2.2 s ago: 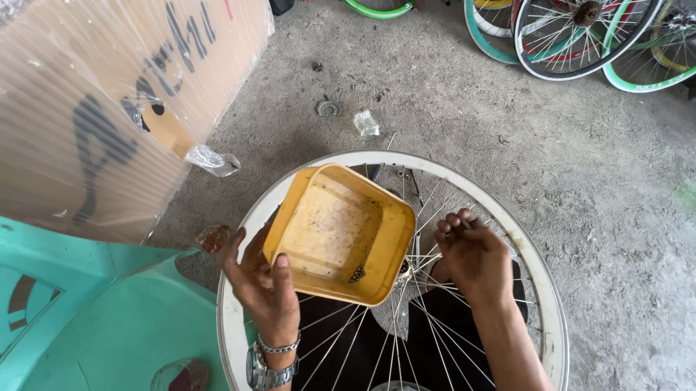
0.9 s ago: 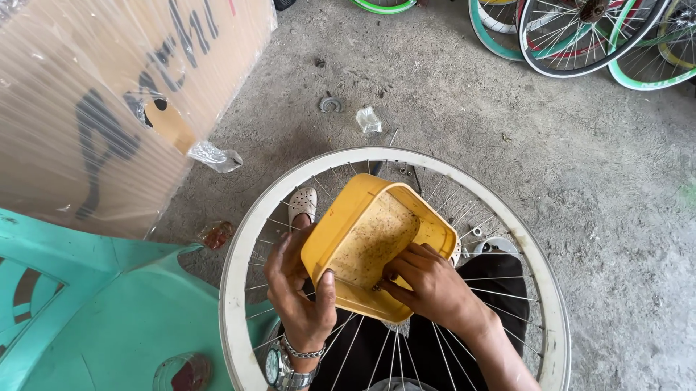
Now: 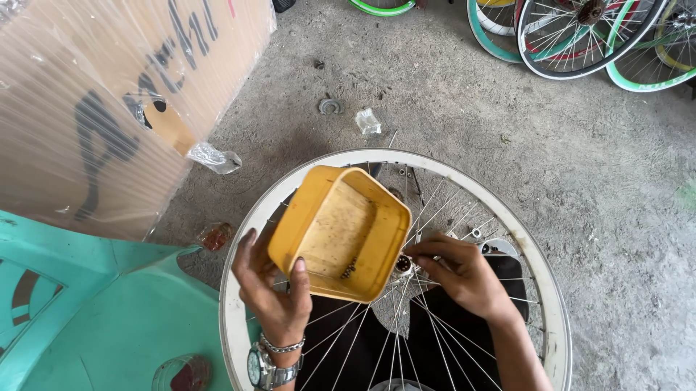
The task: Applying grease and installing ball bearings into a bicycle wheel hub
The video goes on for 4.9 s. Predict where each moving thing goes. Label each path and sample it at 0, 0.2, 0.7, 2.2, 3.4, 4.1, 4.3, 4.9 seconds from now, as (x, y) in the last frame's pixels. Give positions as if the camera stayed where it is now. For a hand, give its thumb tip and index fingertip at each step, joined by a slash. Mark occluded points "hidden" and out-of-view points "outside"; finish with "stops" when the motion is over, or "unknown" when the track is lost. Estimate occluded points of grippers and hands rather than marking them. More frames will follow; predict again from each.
yellow plastic container: (340, 234) (334, 231) (338, 231) (382, 250) (382, 248) (336, 227) stops
left hand: (296, 261)/(252, 235) (280, 259)/(237, 236) (281, 256)/(241, 235) (352, 288)/(308, 250) (353, 284)/(305, 248) (288, 259)/(240, 238) stops
right hand: (418, 261)/(405, 251) (414, 269)/(406, 260) (407, 264)/(402, 256) (381, 295)/(386, 277) (375, 296)/(382, 284) (412, 264)/(409, 247) (404, 264)/(400, 257) (411, 273)/(394, 265)

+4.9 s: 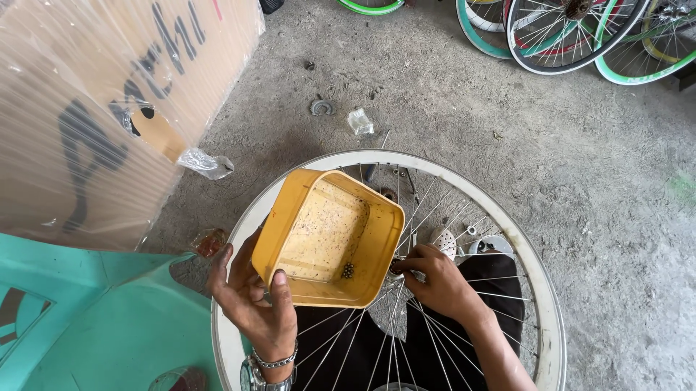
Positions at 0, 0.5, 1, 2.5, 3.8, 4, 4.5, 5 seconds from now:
yellow plastic container: (329, 239) (333, 240) (333, 240) (334, 239) (387, 264) (387, 264) (329, 241) (331, 242)
left hand: (278, 273)/(228, 252) (280, 272)/(233, 250) (279, 273)/(232, 252) (280, 267)/(234, 248) (361, 301)/(313, 262) (358, 300)/(310, 261) (275, 276)/(221, 255) (272, 275)/(221, 252)
right hand: (407, 276)/(390, 269) (415, 275)/(394, 265) (409, 279)/(389, 268) (422, 250)/(414, 234) (389, 308)/(381, 293) (387, 319)/(390, 295) (485, 247)/(478, 258) (403, 266)/(399, 260)

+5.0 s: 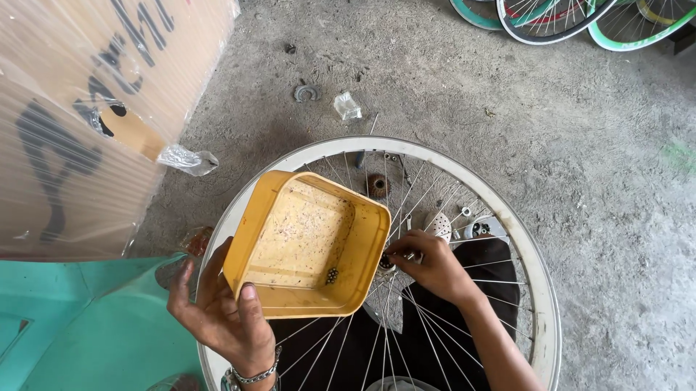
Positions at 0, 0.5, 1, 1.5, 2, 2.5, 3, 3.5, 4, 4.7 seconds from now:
right hand: (392, 259)/(388, 252) (383, 260)/(382, 251) (386, 260)/(385, 252) (386, 254)/(389, 243) (385, 256)/(384, 240) (382, 255)/(383, 237) (384, 258)/(380, 238) (386, 251)/(383, 239) (387, 253)/(384, 239) (419, 268)/(393, 247)

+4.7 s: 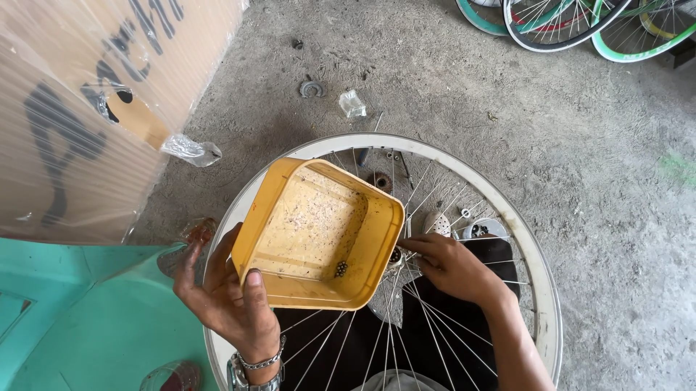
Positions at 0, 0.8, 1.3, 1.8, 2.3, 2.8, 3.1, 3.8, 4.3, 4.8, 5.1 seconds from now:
yellow plastic container: (319, 234) (321, 230) (320, 228) (320, 228) (321, 228) (315, 230) (311, 232) (259, 241) (45, 329) outside outside
left hand: (252, 272)/(196, 249) (253, 269)/(200, 244) (251, 268)/(196, 245) (250, 269)/(196, 246) (251, 269)/(196, 244) (250, 271)/(196, 246) (248, 270)/(194, 246) (236, 249)/(199, 227) (39, 370)/(40, 341) outside outside
right hand: (423, 264)/(398, 243) (414, 279)/(385, 259) (414, 272)/(393, 249) (416, 270)/(391, 263) (413, 264)/(398, 251) (415, 257)/(397, 236) (414, 265)/(393, 248) (393, 338)/(375, 331) (338, 332)/(325, 307) (325, 340)/(314, 313) (331, 333)/(317, 306)

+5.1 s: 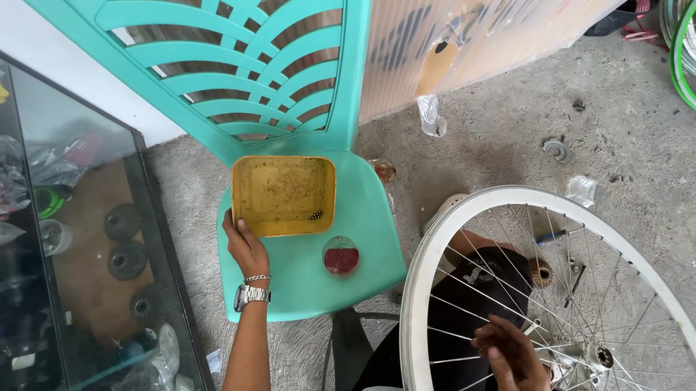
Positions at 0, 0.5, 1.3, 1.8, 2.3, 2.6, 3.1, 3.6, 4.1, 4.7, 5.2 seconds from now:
red grease packet: (341, 260) (341, 260) (341, 260) (341, 260) (341, 260) (353, 282) (345, 274) (338, 268) (342, 272) (333, 275) (325, 271)
left hand: (239, 222)/(231, 208) (241, 205)/(215, 202) (327, 258)/(327, 261) (338, 265)/(336, 274) (346, 271)/(344, 274) (347, 276)/(344, 275) (343, 277)/(337, 269) (331, 272)/(324, 269) (335, 277)/(325, 258) (322, 275)/(319, 272) (311, 266)/(312, 263)
right hand: (493, 350)/(495, 320) (495, 350)/(497, 319) (503, 350)/(503, 323) (436, 350)/(425, 328) (368, 278)/(367, 270) (369, 269)/(371, 274) (371, 265)/(374, 273) (352, 263)/(353, 258) (364, 275)/(357, 257) (363, 278)/(356, 264) (360, 276)/(353, 259)

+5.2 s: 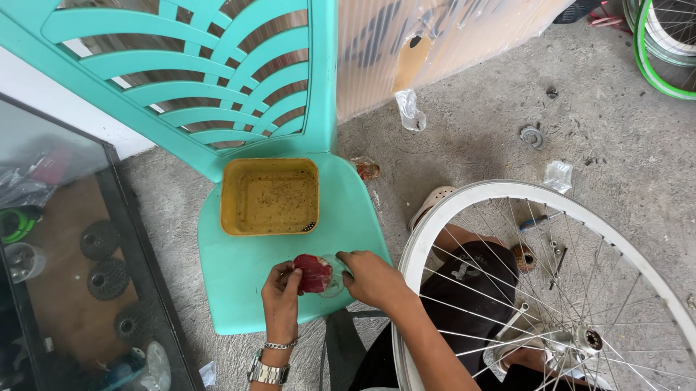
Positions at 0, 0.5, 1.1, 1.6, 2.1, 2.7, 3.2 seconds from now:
red grease packet: (312, 274) (321, 267) (334, 268) (334, 267) (330, 258) (337, 261) (362, 269)
left hand: (297, 269)/(298, 267) (311, 267)/(307, 256) (322, 274)/(313, 266) (326, 266)/(315, 265) (331, 265)/(329, 266) (341, 272)/(347, 266) (330, 266)/(342, 259)
right hand: (346, 276)/(339, 259) (369, 246)/(356, 238) (358, 256)/(358, 256) (352, 268)/(352, 265) (343, 282)/(338, 269) (353, 270)/(349, 253) (372, 262)/(372, 262)

